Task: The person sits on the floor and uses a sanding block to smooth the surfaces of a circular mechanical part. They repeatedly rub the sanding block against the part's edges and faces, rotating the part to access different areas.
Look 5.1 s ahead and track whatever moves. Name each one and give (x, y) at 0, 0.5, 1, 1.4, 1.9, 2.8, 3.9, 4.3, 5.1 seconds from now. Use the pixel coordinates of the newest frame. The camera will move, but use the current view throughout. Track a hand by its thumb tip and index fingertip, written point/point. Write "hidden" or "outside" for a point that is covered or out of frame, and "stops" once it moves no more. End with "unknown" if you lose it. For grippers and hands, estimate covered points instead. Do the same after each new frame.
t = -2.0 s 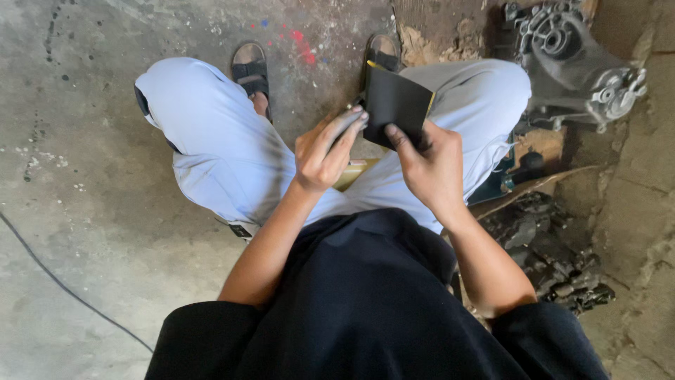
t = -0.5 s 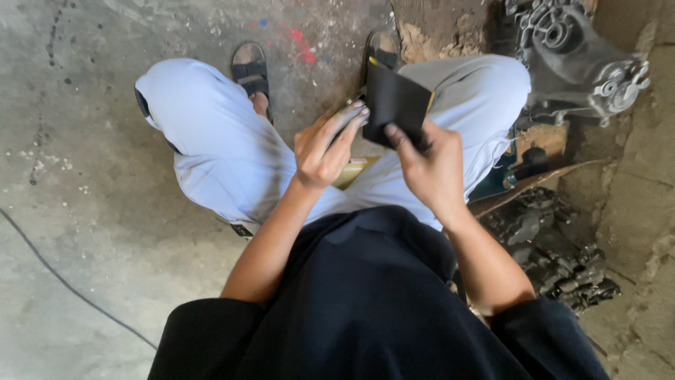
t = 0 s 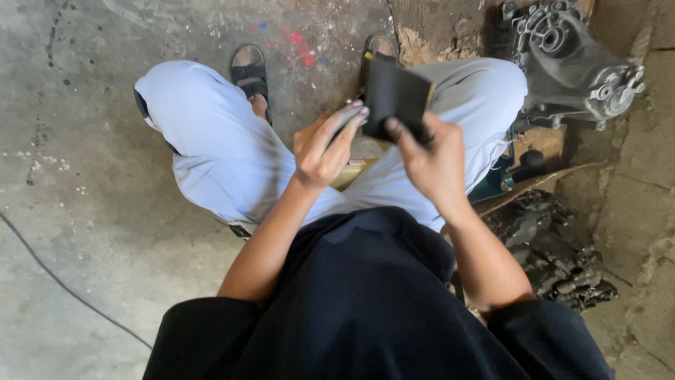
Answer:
black sandpaper sheet: (397, 99) (405, 94) (400, 99) (404, 102) (403, 114) (407, 114) (397, 138) (397, 134) (395, 128)
round brush holder with brass parts: (350, 114) (354, 118) (353, 116) (355, 114) (359, 115) stops
left hand: (355, 119)/(360, 108) (357, 122)/(364, 112) (357, 122)/(362, 109) (362, 118)/(366, 109) (363, 120)/(369, 111) (366, 117)/(373, 111) (370, 118)/(375, 109) (365, 119)/(373, 108) (358, 116)/(368, 106)
right hand: (390, 124)/(396, 126) (396, 119)/(397, 118) (393, 124)/(397, 125) (394, 126)/(394, 121) (398, 129)/(406, 131) (400, 130)/(403, 125) (400, 137)/(402, 122) (401, 132)/(404, 114) (397, 125)/(397, 107)

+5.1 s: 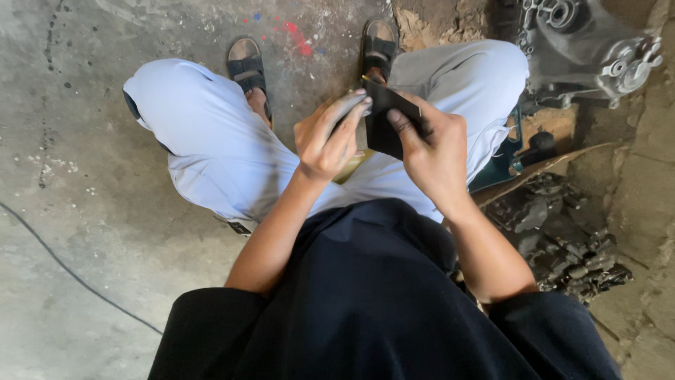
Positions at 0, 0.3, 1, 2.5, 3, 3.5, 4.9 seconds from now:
round brush holder with brass parts: (353, 103) (350, 95) (349, 94) (348, 93) (349, 93) (346, 90) (350, 97)
left hand: (351, 108)/(361, 97) (348, 103)/(356, 93) (346, 102)/(353, 91) (341, 100)/(349, 91) (342, 100)/(351, 92) (339, 97)/(348, 89) (354, 101)/(360, 95)

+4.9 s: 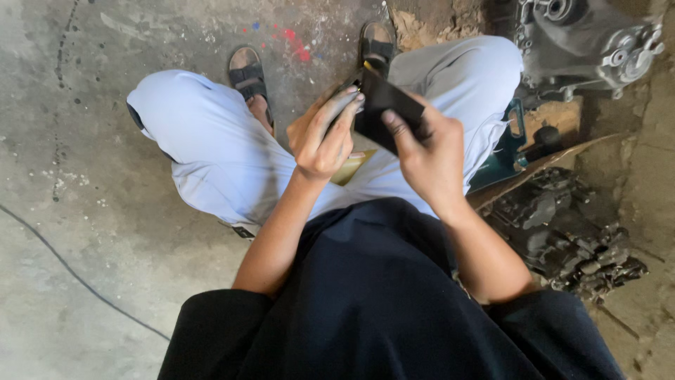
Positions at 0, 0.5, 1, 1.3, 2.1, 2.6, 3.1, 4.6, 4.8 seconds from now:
black sandpaper sheet: (387, 111) (384, 108) (388, 106) (388, 102) (398, 89) (414, 82) (410, 78) (405, 73) (408, 70)
right hand: (387, 114)/(391, 95) (384, 109)/(390, 95) (386, 108)/(391, 89) (382, 124)/(384, 94) (390, 121)/(391, 115) (404, 111)/(398, 109) (403, 107)/(400, 113) (398, 100)/(399, 108) (400, 98)/(398, 107)

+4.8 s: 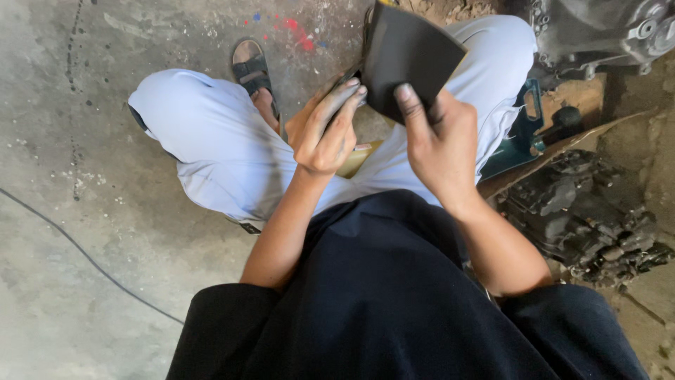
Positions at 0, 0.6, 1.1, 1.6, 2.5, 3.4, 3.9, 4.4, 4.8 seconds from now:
black sandpaper sheet: (409, 58) (408, 57) (419, 50) (401, 63) (393, 70) (400, 86) (394, 109) (392, 120) (387, 120)
right hand: (401, 88)/(400, 97) (402, 88)/(404, 102) (405, 83)/(406, 98) (397, 91)/(406, 106) (392, 93)/(400, 101) (392, 109)/(396, 104) (392, 109)/(395, 92) (391, 119)/(392, 103) (389, 122)/(384, 97)

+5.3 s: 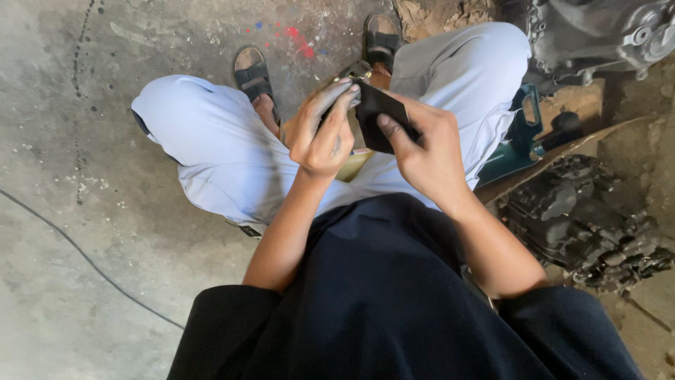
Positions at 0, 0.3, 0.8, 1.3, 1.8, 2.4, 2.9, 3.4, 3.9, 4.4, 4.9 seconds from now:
black sandpaper sheet: (381, 116) (375, 122) (375, 116) (376, 121) (373, 118) (442, 106) (440, 97) (406, 87) (404, 86) (396, 90) (402, 86)
round brush holder with brass parts: (346, 87) (342, 85) (344, 87) (344, 88) (340, 88) (349, 109) (355, 115) (353, 104) stops
left hand: (338, 94)/(347, 86) (334, 90)/(341, 85) (334, 97)/(345, 86) (336, 92)/(344, 89) (329, 94)/(339, 87) (335, 93)/(328, 83) (342, 107)/(338, 92) (345, 103)/(338, 85) (346, 107)/(335, 91) (343, 110)/(331, 95) (335, 105)/(323, 87)
right hand: (383, 122)/(380, 96) (380, 123)/(374, 98) (380, 122)/(378, 95) (380, 122)/(376, 98) (378, 121)/(373, 93) (440, 107)/(455, 65) (415, 102)/(419, 81) (362, 112)/(375, 84) (366, 112)/(375, 99) (360, 113)/(371, 105) (365, 113)/(373, 96)

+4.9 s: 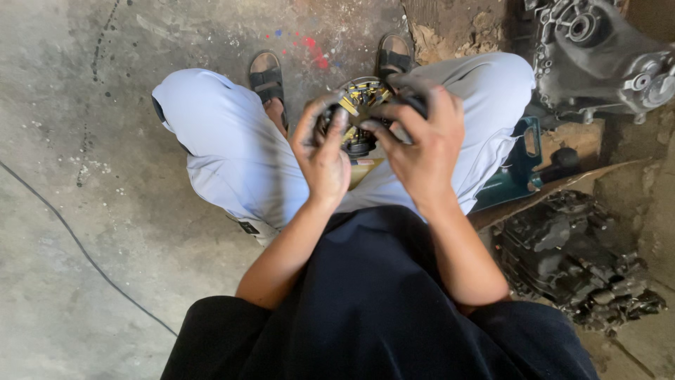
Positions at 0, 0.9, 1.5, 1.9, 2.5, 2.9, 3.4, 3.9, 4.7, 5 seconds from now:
black sandpaper sheet: (409, 103) (401, 90) (402, 84) (402, 89) (414, 102) (413, 104) (418, 107) (411, 96) (402, 104) (399, 106)
round brush holder with brass parts: (359, 114) (369, 128) (374, 128) (375, 133) (369, 122) (372, 121) (372, 134) (361, 133) (360, 130) (354, 130)
left hand: (344, 114)/(334, 96) (367, 109)/(371, 89) (367, 107)/(370, 90) (369, 111)/(372, 96) (362, 111)/(361, 98) (364, 114)/(361, 102) (362, 129)/(355, 107) (367, 126)/(361, 113) (362, 129)/(352, 111) (361, 131)/(351, 113)
right hand: (372, 125)/(381, 109) (387, 122)/(388, 108) (387, 120)/(387, 103) (399, 126)/(381, 107) (374, 130)/(386, 114) (376, 132)/(386, 113) (390, 128)/(391, 110) (385, 114)/(385, 97) (370, 123)/(373, 104) (369, 131)/(373, 109)

